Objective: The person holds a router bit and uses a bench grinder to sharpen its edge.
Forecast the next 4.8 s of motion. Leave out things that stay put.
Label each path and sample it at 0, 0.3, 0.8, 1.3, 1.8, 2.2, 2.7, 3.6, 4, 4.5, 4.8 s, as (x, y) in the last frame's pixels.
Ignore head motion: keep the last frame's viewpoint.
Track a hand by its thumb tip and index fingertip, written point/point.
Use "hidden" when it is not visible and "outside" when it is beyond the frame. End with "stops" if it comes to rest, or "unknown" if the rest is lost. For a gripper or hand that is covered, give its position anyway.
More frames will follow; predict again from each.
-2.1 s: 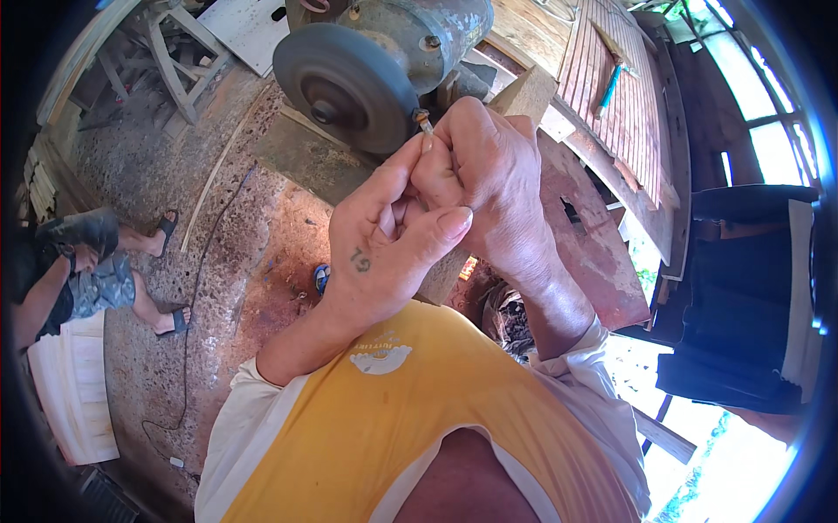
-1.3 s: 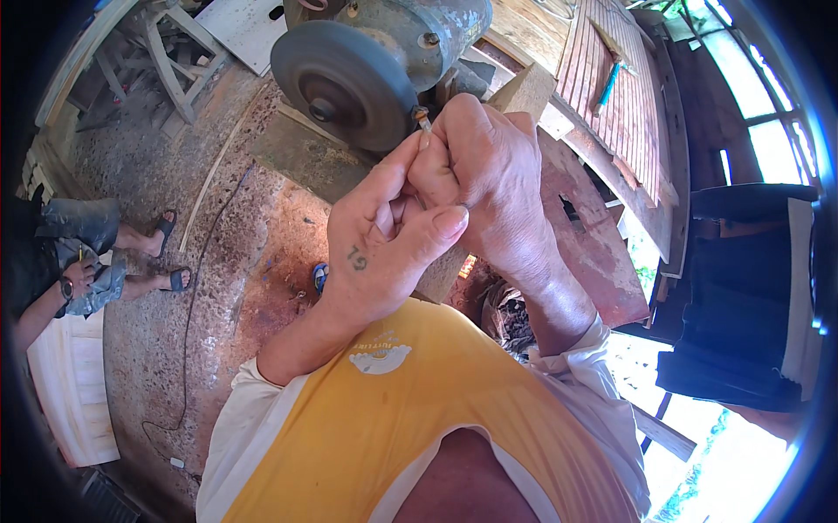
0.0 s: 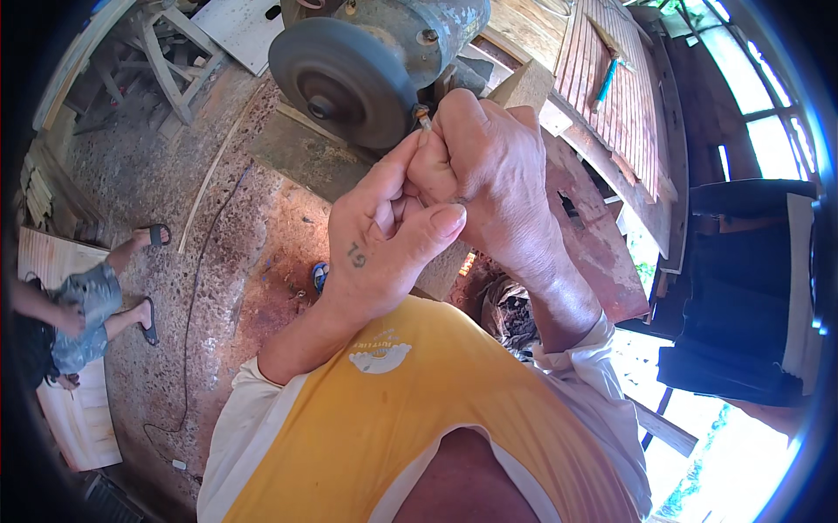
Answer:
small metal router bit: (424, 118) (426, 117) (447, 131) (523, 204) (508, 202) (514, 220) (509, 203) (426, 131) (426, 117) (427, 109) (428, 110)
left hand: (458, 214)/(432, 135) (459, 214)/(434, 132) (429, 207)/(435, 149) (522, 226)/(530, 206) (512, 221)/(515, 211) (517, 233)/(523, 226) (510, 217)/(515, 210) (425, 178)/(427, 139) (441, 180)/(428, 132) (455, 243)/(410, 144) (469, 233)/(419, 145)
right hand: (424, 155)/(453, 145) (426, 154)/(457, 142) (447, 164)/(463, 165) (536, 219)/(498, 218) (526, 213)/(492, 214) (529, 221)/(493, 220) (531, 213)/(495, 220) (429, 157)/(447, 162) (428, 137)/(448, 142) (436, 134)/(453, 135) (434, 129)/(458, 130)

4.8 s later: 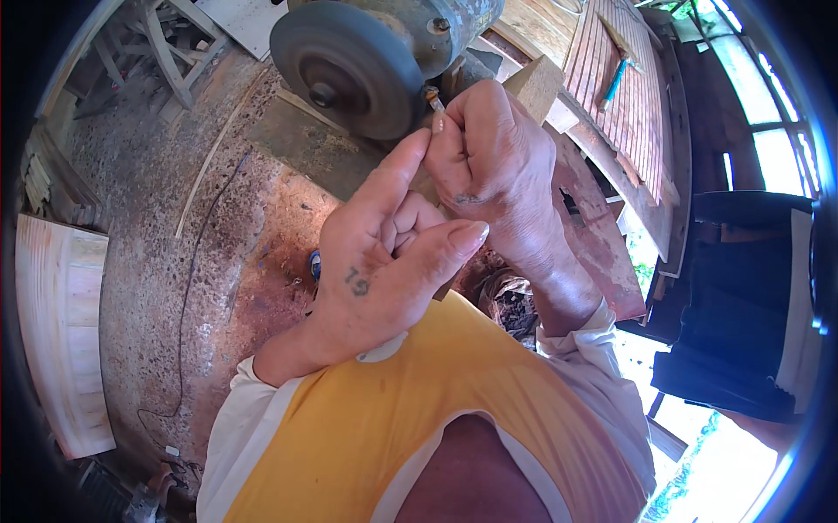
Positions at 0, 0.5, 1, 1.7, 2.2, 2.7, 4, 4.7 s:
small metal router bit: (435, 102) (435, 104) (432, 104) (432, 105) (446, 117) (440, 176) (448, 175) (439, 117)
left hand: (473, 233)/(424, 138) (480, 229)/(433, 135) (477, 231)/(432, 136) (477, 233)/(429, 137) (447, 216)/(426, 145) (441, 203)/(440, 169) (448, 194)/(446, 174) (478, 220)/(445, 138)
right hand: (440, 122)/(466, 124) (444, 129)/(466, 129) (440, 124)/(463, 125) (437, 130)/(465, 128) (448, 134)/(476, 139) (451, 203)/(460, 194) (451, 211)/(453, 199) (448, 146)/(464, 147)

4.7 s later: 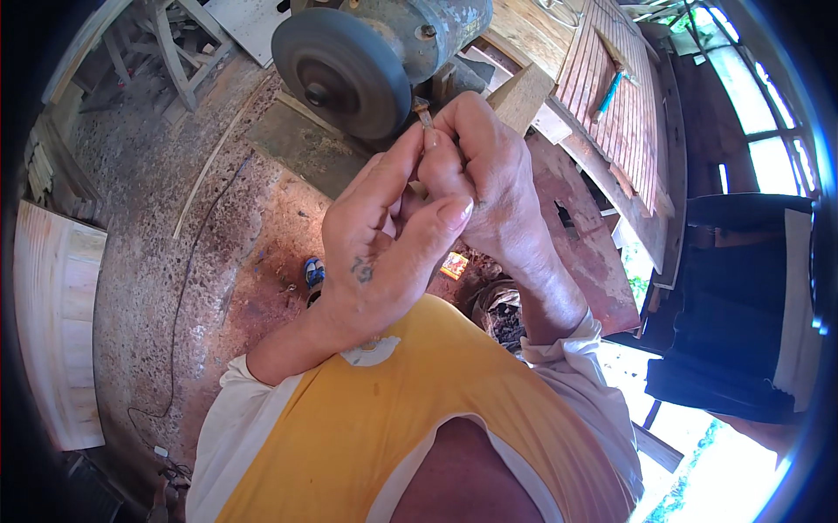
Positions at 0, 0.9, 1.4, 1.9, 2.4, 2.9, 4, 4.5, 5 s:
small metal router bit: (424, 115) (414, 104) (414, 101) (413, 102) (414, 103) (414, 103) (416, 106) stops

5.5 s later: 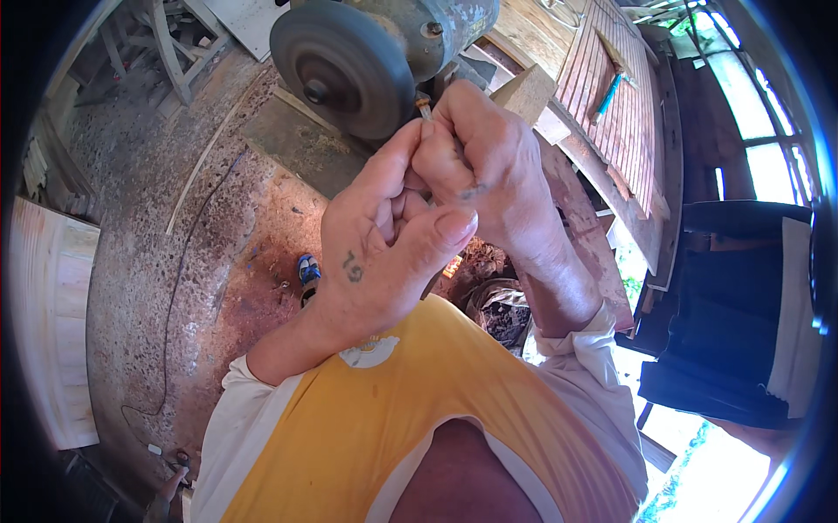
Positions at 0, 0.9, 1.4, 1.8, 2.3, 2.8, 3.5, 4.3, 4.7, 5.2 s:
small metal router bit: (424, 107) (577, 206) (562, 250) (553, 292) (538, 334) (536, 334) (535, 322) (546, 283) (482, 167) (417, 122)
left hand: (472, 220)/(431, 130) (547, 292)/(595, 224) (532, 306)/(579, 266) (521, 324)/(566, 302) (508, 352)/(543, 342) (507, 351)/(542, 342) (514, 344)/(541, 323) (537, 309)/(545, 284) (489, 263)/(484, 180) (448, 214)/(414, 143)
right hand: (427, 142)/(456, 143) (581, 224)/(554, 230) (553, 262)/(544, 261) (547, 302)/(536, 300) (532, 341)/(522, 338) (530, 341)/(519, 339) (526, 328)/(519, 329) (536, 297)/(535, 298) (490, 198)/(499, 194) (429, 158)/(455, 158)

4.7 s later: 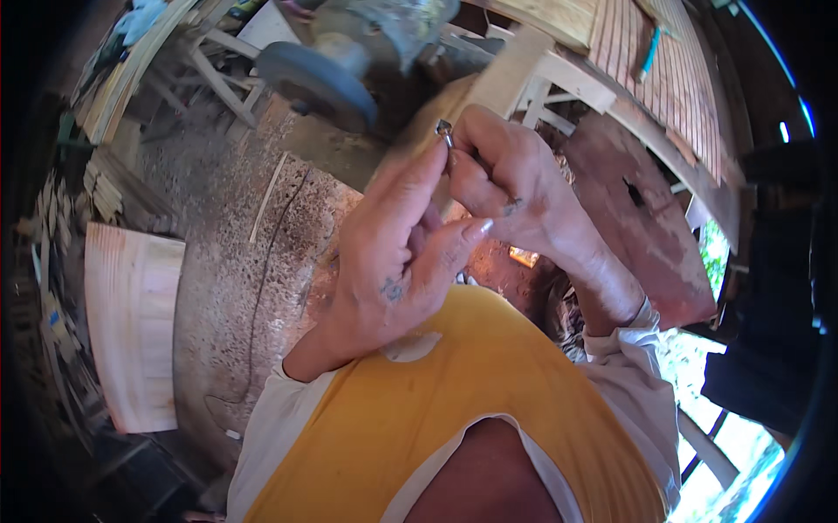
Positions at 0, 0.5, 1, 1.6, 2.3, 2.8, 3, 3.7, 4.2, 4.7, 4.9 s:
small metal router bit: (445, 133) (384, 109) (382, 110) (380, 112) (383, 110) (383, 110) (384, 111) (381, 120) (384, 156) stops
left hand: (471, 228)/(444, 145) (421, 185)/(391, 128) (416, 180)/(385, 125) (418, 183)/(388, 124) (420, 184)/(387, 125) (421, 185)/(386, 125) (421, 186)/(387, 125) (388, 174)/(382, 128) (384, 177)/(381, 146) (389, 167)/(381, 153) (390, 166)/(379, 152)
right hand: (466, 163)/(478, 158) (401, 138)/(426, 132) (397, 147)/(423, 134) (397, 145)/(423, 134) (398, 147)/(419, 133) (396, 144)/(420, 133) (394, 143)/(420, 133) (393, 143)/(416, 140) (400, 177)/(413, 177) (406, 180)/(407, 171) (407, 179)/(408, 172)

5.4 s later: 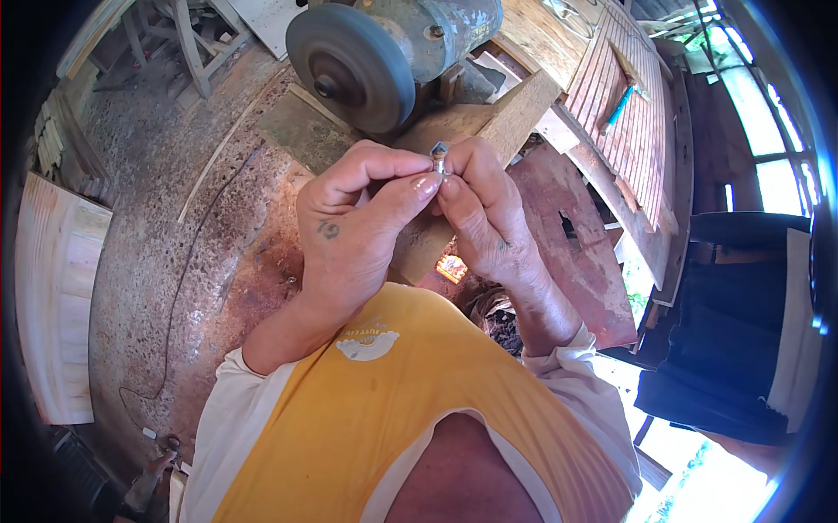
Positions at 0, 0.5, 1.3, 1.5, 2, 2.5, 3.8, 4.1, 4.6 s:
small metal router bit: (439, 158) (454, 157) (470, 167) (466, 164) (451, 157) (422, 126) (418, 111) stops
left hand: (427, 184)/(428, 164) (436, 196)/(444, 170) (452, 210)/(466, 185) (450, 208)/(461, 183) (437, 207)/(443, 170) (426, 187)/(420, 143) (431, 180)/(420, 127) (435, 183)/(421, 127) (432, 187)/(418, 130)
right hand: (441, 185)/(434, 183) (446, 181)/(441, 183) (451, 199)/(439, 177) (445, 195)/(437, 177) (441, 181)/(440, 173) (428, 147)/(437, 154) (423, 128)/(443, 143) (425, 130)/(443, 142) (430, 131)/(452, 143)

